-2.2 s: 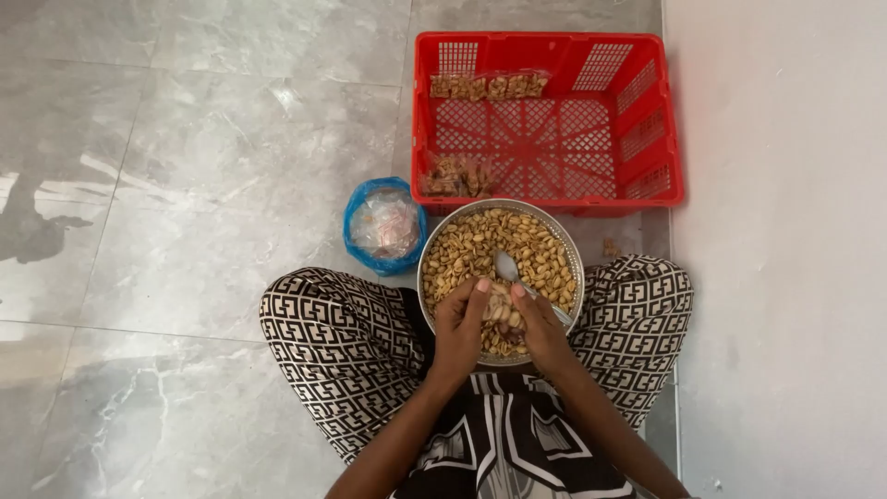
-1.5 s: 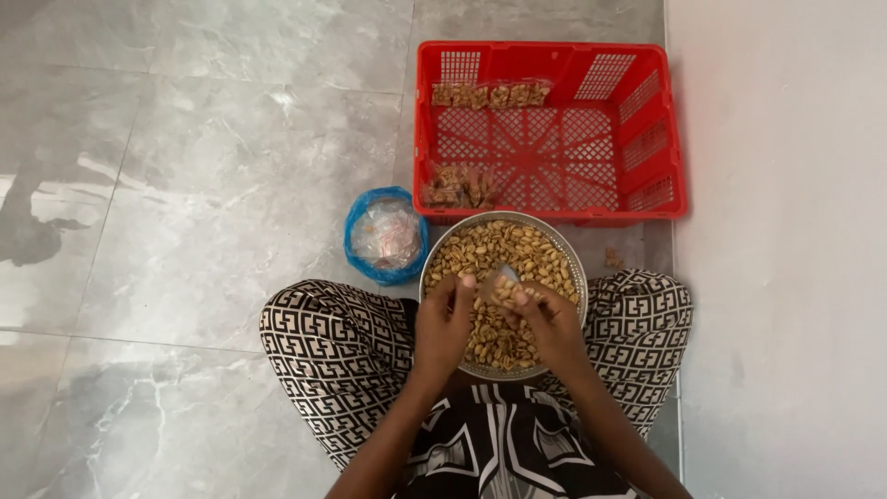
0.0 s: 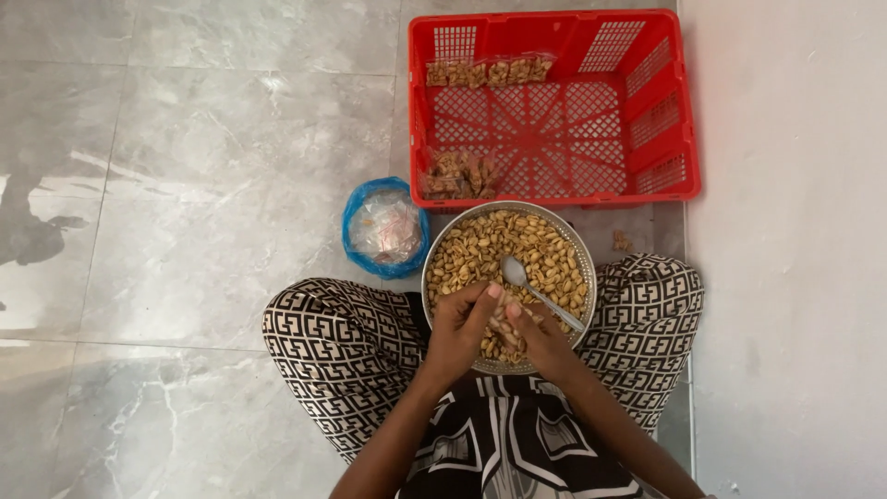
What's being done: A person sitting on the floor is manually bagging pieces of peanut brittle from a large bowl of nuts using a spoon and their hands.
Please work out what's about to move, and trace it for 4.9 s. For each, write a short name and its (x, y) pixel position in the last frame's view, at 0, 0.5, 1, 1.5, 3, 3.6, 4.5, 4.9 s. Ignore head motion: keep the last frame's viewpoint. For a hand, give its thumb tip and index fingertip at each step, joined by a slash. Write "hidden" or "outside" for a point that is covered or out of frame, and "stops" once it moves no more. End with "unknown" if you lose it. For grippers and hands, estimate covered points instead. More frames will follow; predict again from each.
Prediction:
small clear bag filled with nuts: (504, 317) (502, 315) (515, 311) (511, 311) (494, 299) (508, 271) (502, 270) (513, 256)
left hand: (494, 283)/(502, 321) (487, 282)/(492, 321) (505, 287)/(510, 324) (497, 289)/(511, 319) (499, 274)/(512, 288) (502, 278)/(498, 261) (501, 282)/(493, 257) (509, 290)/(514, 265)
right hand: (510, 303)/(512, 352) (517, 294)/(512, 345) (503, 316)/(513, 356) (502, 309)/(505, 354) (481, 307)/(465, 307) (500, 288)/(496, 274) (507, 278)/(511, 282) (517, 275)/(517, 254)

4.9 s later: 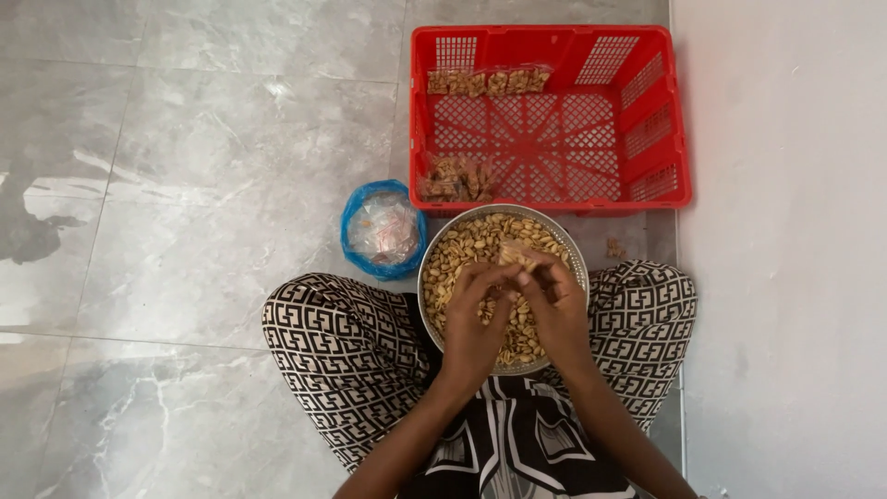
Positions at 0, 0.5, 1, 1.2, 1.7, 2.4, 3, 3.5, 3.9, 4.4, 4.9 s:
small clear bag filled with nuts: (517, 256) (513, 272) (510, 278) (505, 282) (513, 291) (500, 286) (499, 283) (504, 283) (496, 272) (514, 278) (508, 279)
left hand: (512, 290)/(518, 264) (510, 282)/(507, 267) (499, 280)/(501, 277) (495, 279)/(501, 283) (508, 285)/(508, 287) (507, 288)/(508, 284) (504, 288)/(500, 276) (504, 293)/(502, 282) (492, 287)/(486, 272) (498, 288)/(492, 266) (504, 286)/(500, 269)
right hand: (520, 276)/(520, 255) (515, 282)/(514, 266) (505, 285)/(504, 272) (505, 284)/(495, 277) (518, 273)/(514, 288) (519, 280)/(510, 280) (515, 285)/(510, 277) (505, 290)/(500, 282) (504, 290)/(508, 268) (514, 286)/(504, 275) (505, 297)/(509, 293)

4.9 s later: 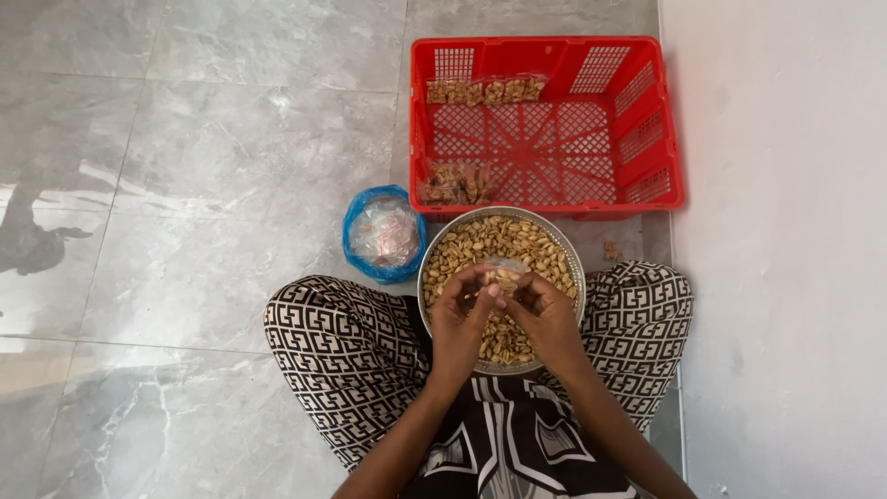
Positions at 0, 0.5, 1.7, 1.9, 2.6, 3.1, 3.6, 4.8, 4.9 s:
small clear bag filled with nuts: (504, 277) (499, 281) (496, 286) (495, 284) (497, 288) (500, 296) (504, 279) (502, 294) (503, 295)
left hand: (500, 283)/(496, 267) (489, 279)/(495, 273) (486, 280)/(510, 284) (482, 281)/(508, 286) (492, 277)/(509, 282) (479, 275)/(504, 282) (479, 274)/(486, 246) (489, 274)/(496, 282) (484, 272)/(495, 282)
right hand: (501, 296)/(505, 292) (494, 296)/(498, 294) (502, 277)/(494, 272) (502, 277)/(492, 271) (507, 278)/(496, 263) (517, 268)/(503, 249) (505, 272)/(495, 255) (518, 269)/(507, 287) (523, 266)/(507, 284)

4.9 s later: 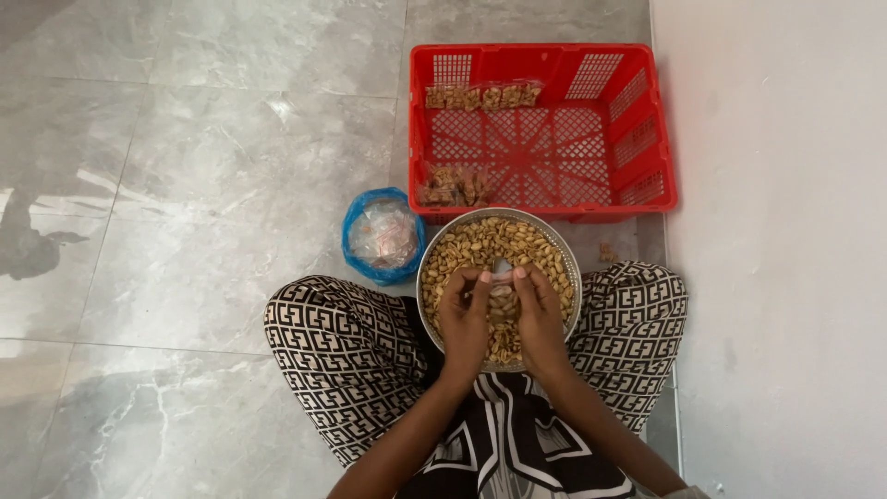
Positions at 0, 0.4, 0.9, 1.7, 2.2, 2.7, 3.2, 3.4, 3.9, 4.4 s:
small clear bag filled with nuts: (502, 295) (484, 289) (491, 306) (500, 304) (496, 304) (495, 301) (499, 290) (498, 289) (503, 281) (509, 274)
left hand: (483, 272)/(494, 283) (467, 263)/(475, 279) (483, 270)/(478, 304) (482, 278)/(484, 308) (479, 279)/(486, 311) (478, 270)/(479, 307) (485, 258)/(479, 245) (495, 269)/(492, 273) (495, 265)/(493, 272) (505, 255)/(505, 267)
right hand: (521, 267)/(505, 285) (498, 285)/(488, 296) (493, 293)/(476, 295) (490, 305)/(487, 349) (504, 292)/(491, 341) (523, 285)/(494, 316) (494, 305)/(489, 284) (502, 289)/(480, 286) (492, 303)/(482, 303) (516, 256)/(513, 258)

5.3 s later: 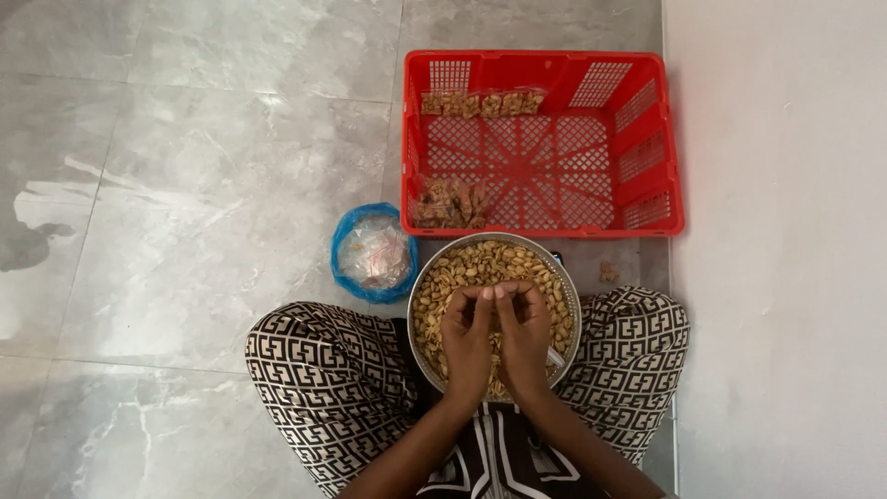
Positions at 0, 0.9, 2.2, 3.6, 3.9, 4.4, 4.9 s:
small clear bag filled with nuts: (495, 310) (489, 314) (495, 315) (562, 209) (574, 149) (546, 131) (539, 117)
left hand: (484, 290)/(499, 297) (473, 291)/(492, 303) (487, 290)/(491, 291) (353, 281)/(343, 265) (299, 299)/(292, 299) (297, 283)/(294, 290) (300, 284)/(298, 291)
right hand: (511, 286)/(497, 299) (508, 288)/(491, 295) (508, 285)/(499, 281) (555, 199)/(555, 204) (578, 143)/(576, 142) (558, 126)/(555, 129) (551, 105)/(548, 113)

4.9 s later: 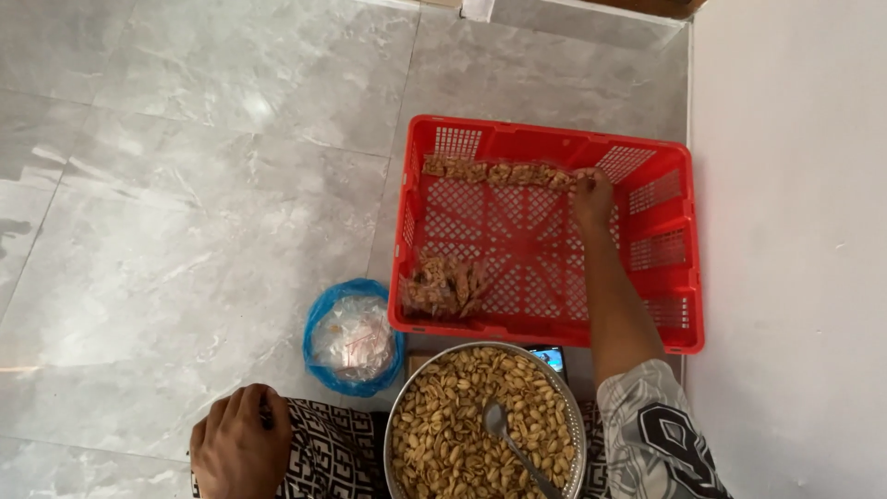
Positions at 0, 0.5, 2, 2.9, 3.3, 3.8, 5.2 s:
left hand: (267, 400)/(263, 406) (259, 400)/(255, 407) (319, 355)/(313, 333) outside outside outside outside
right hand: (581, 168)/(576, 174) (575, 173)/(583, 172) outside/(622, 491) outside outside outside outside

